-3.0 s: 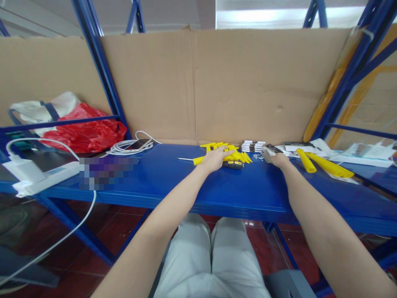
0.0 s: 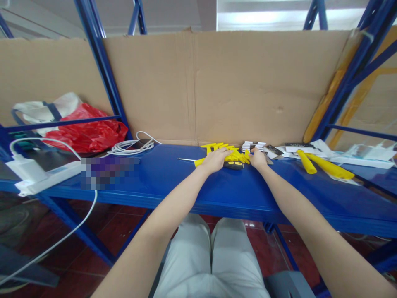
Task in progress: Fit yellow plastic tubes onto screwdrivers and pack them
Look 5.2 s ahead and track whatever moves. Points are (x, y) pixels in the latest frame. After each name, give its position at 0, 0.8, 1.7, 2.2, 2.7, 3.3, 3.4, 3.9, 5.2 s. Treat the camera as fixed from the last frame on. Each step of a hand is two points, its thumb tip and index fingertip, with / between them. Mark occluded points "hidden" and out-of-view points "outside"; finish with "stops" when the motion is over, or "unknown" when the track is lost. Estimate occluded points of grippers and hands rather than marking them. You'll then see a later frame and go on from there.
yellow T-shaped plastic handle: (216, 158) (216, 159) (216, 159) (216, 159) (216, 159) (216, 158) (225, 157) (244, 143) (203, 151)
left hand: (221, 157)/(233, 151) (222, 157)/(233, 151) (222, 157)/(234, 152) (222, 157)/(233, 152) (222, 158)/(233, 153) (219, 156)/(229, 148) (221, 155)/(230, 145) (228, 157)/(237, 147) (206, 156)/(205, 150)
right hand: (250, 154)/(249, 151) (246, 157)/(245, 157) (244, 156)/(243, 158) (240, 158)/(241, 154) (239, 158)/(240, 155) (229, 155)/(226, 153) (231, 151)/(228, 150) (263, 137)/(261, 134) (238, 153)/(237, 145)

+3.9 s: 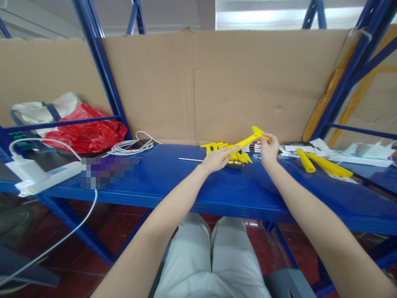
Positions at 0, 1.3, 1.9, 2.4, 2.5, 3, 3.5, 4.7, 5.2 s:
yellow T-shaped plastic handle: (244, 142) (202, 150) (202, 149) (203, 149) (204, 149) (204, 150) (204, 150) (205, 147) (206, 147)
yellow T-shaped plastic handle: (305, 161) (305, 161) (305, 161) (305, 161) (305, 161) (305, 161) (305, 161) (306, 161) (304, 150)
left hand: (227, 157)/(236, 146) (206, 156)/(205, 150) (213, 155)/(213, 153) (211, 154)/(212, 151) (209, 153)/(210, 150) (205, 154)/(205, 151) (203, 154)/(204, 148) (209, 151)/(214, 148) (210, 151)/(215, 148)
right hand: (262, 136)/(261, 133) (238, 153)/(236, 144) (237, 157)/(233, 153) (237, 158)/(232, 157) (237, 158)/(232, 157) (237, 158)/(232, 157) (238, 157)/(232, 156) (301, 160)/(303, 160) (298, 152)/(307, 151)

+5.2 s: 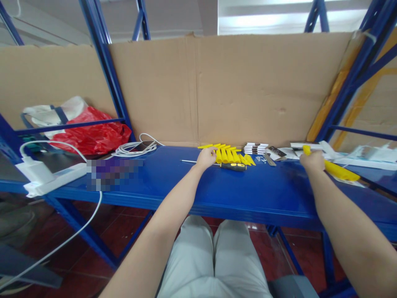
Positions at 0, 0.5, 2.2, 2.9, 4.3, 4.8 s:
yellow T-shaped plastic handle: (308, 153) (262, 131) (208, 144) hidden (199, 142) (201, 142)
black and white card sleeve: (305, 147) (249, 118) (226, 145) (223, 147) (266, 141) (278, 153)
left hand: (213, 153)/(217, 150) (217, 148)/(214, 139) (215, 135)/(222, 137) unknown
right hand: (302, 155)/(311, 153) (263, 139)/(266, 127) (232, 144)/(237, 150) (232, 145)/(236, 152) (278, 142)/(280, 140) (284, 154)/(284, 152)

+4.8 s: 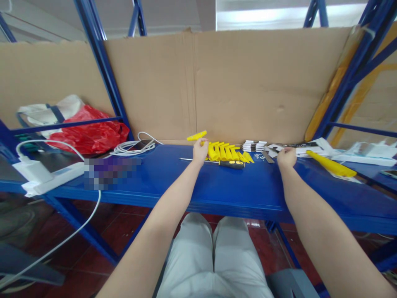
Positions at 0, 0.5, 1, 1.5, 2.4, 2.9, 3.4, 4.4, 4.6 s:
black and yellow screwdriver: (228, 164) (228, 164) (228, 164) (228, 164) (228, 164) (229, 163) (245, 141) (272, 136) (272, 136)
yellow T-shaped plastic handle: (199, 140) (201, 140) (202, 140) (209, 145) (206, 160) stops
left hand: (207, 143)/(208, 141) (208, 143)/(210, 141) (209, 143)/(211, 141) (210, 144)/(213, 140) (215, 155)/(216, 152) (213, 155)/(215, 151) (211, 151)/(212, 148) (213, 157)/(214, 153) (213, 157)/(214, 154)
right hand: (282, 151)/(282, 149) (267, 153)/(278, 150) (268, 153)/(278, 148) (266, 151)/(274, 149) (231, 163)/(233, 164) (233, 167)/(235, 167) (248, 132)/(249, 135) (291, 122)/(292, 128) (291, 122)/(291, 127)

